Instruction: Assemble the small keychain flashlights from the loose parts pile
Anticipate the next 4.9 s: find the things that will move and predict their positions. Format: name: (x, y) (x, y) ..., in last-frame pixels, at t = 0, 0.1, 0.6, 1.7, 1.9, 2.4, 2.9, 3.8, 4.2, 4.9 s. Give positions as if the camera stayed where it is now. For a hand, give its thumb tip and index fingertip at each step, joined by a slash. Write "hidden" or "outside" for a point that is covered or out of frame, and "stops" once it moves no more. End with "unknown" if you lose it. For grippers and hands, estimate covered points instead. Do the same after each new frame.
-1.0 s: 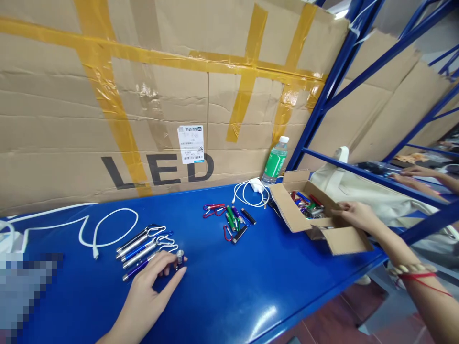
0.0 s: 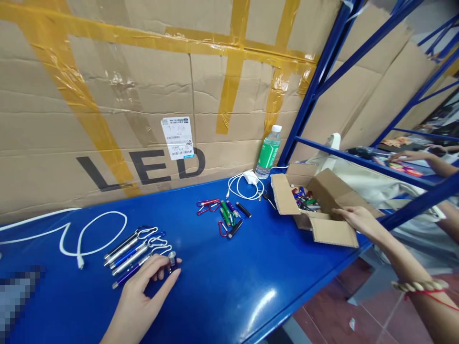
small cardboard box: (312, 204) (312, 203) (290, 195) (274, 199) (270, 200) (266, 198) (257, 193) (262, 185) (262, 182) (263, 179)
heap of colorful flashlight parts: (302, 196) (301, 195) (276, 199) (265, 209) (263, 211) (262, 211) (257, 211) (254, 211) (254, 213) (257, 217)

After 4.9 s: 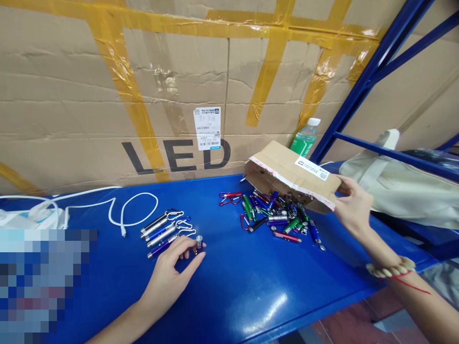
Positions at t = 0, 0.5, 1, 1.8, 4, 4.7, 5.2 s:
small cardboard box: (293, 176) (295, 175) (299, 177) (321, 158) hidden (327, 181) (327, 181)
heap of colorful flashlight parts: (284, 214) (267, 208) stops
right hand: (319, 192)/(327, 178) (321, 192)/(330, 175) (320, 196)/(338, 178) (342, 180)/(363, 167) unknown

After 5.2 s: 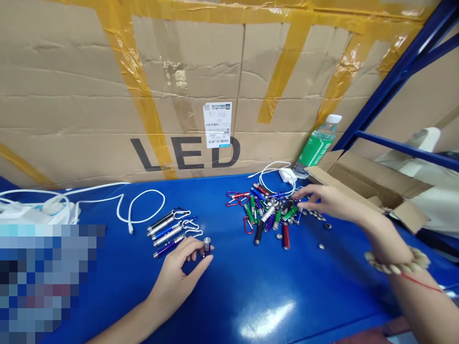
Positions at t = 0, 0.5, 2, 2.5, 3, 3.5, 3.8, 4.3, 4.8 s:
dark blue flashlight body: (206, 247) (204, 250) (197, 267) (200, 260) (203, 261) (201, 263) (199, 255) (200, 268) (200, 269)
silver button battery: hidden hidden (208, 257) (211, 253) (213, 251) (212, 254) (207, 246) (213, 260) hidden
silver button battery: hidden hidden hidden hidden hidden hidden hidden (218, 248) (211, 260)
left hand: (210, 253)/(210, 256) (207, 256)/(209, 259) (210, 265)/(212, 265) (209, 262)/(211, 262) (209, 262)/(212, 260) (208, 266)/(211, 262) (202, 261)/(209, 253) (209, 267)/(215, 263) (210, 270)/(215, 265)
right hand: (297, 207)/(291, 200) (304, 204)/(302, 202) (209, 259)/(211, 247) (232, 224)/(230, 222) (304, 217)/(304, 209) (298, 204)/(296, 209) (297, 203)/(298, 204) (223, 249)/(215, 248) (218, 263)/(211, 262)

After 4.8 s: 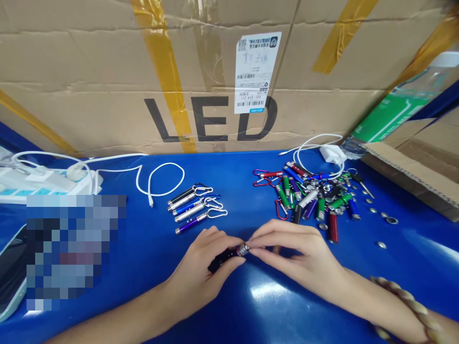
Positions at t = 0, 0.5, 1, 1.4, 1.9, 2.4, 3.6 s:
dark blue flashlight body: (229, 254) (227, 249) (220, 238) (218, 241) (229, 249) (233, 253) (234, 253)
silver button battery: (246, 247) (241, 241) (229, 231) (228, 234) (241, 246) hidden hidden
small metal end cap: hidden hidden hidden (310, 175) (249, 235) (245, 252) (248, 255)
left hand: (242, 257)/(248, 252) (238, 249)/(242, 246) (227, 239)/(236, 229) (226, 237)/(238, 233) (235, 250)/(248, 250) (236, 254)/(245, 263) (238, 254)/(249, 259)
right hand: (256, 253)/(246, 251) (277, 206)/(271, 203) (308, 185)/(312, 189) (308, 179)/(309, 175) (248, 245)/(244, 231) (245, 262)/(242, 247) (244, 259)/(252, 259)

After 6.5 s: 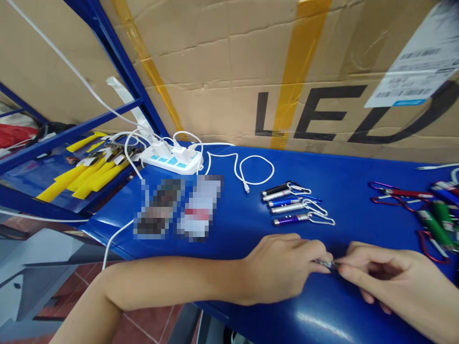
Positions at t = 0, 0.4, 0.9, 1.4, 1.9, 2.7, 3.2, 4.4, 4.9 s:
dark blue flashlight body: (321, 262) (324, 260) (326, 265) (325, 269) (322, 264) (326, 256) (331, 260) (324, 264) (325, 266)
small metal end cap: (334, 266) (344, 265) (345, 275) (340, 277) (337, 267) (348, 263) (346, 265) (337, 267) (338, 270)
left hand: (324, 265)/(326, 268) (328, 262)/(335, 263) (333, 271)/(359, 273) (327, 269)/(340, 269) (329, 268)/(339, 262) (328, 259)/(342, 264) (331, 264)/(344, 264) (328, 268)/(329, 269) (331, 267)/(332, 269)
right hand: (329, 264)/(342, 283) (341, 274)/(360, 285) (337, 272)/(349, 288) (341, 276)/(345, 297) (334, 267)/(346, 306) (354, 271)/(348, 265) (351, 268)/(351, 276) (332, 264)/(360, 291) (333, 264)/(358, 293)

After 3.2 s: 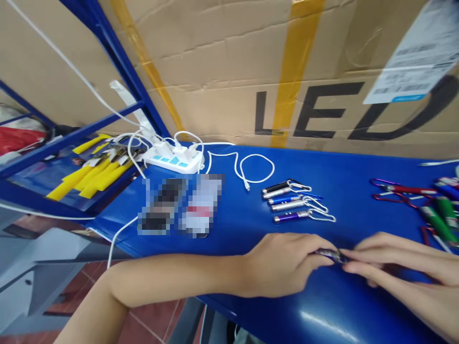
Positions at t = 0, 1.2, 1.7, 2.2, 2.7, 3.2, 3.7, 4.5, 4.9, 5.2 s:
dark blue flashlight body: (327, 253) (321, 257) (322, 260) (319, 249) (325, 241) (316, 243) (288, 236) (293, 241) (286, 233) (286, 224)
small metal end cap: (341, 258) (333, 260) (334, 263) (333, 252) (347, 245) (335, 246) (303, 237) (309, 243) (300, 235) (297, 225)
left hand: (327, 257)/(340, 257) (324, 261)/(325, 262) (327, 260)/(329, 262) (328, 257)/(334, 248) (333, 243)/(347, 263) (317, 245)/(326, 265) (293, 239)/(294, 247) (298, 243)/(316, 242) (293, 235)/(306, 241) (288, 223)/(292, 243)
right hand: (346, 261)/(346, 269) (328, 257)/(356, 283) (329, 257)/(354, 285) (323, 252)/(348, 268) (340, 251)/(356, 250) (342, 250)/(340, 256) (296, 237)/(304, 243) (298, 245)/(311, 251) (292, 233)/(310, 246) (311, 234)/(300, 230)

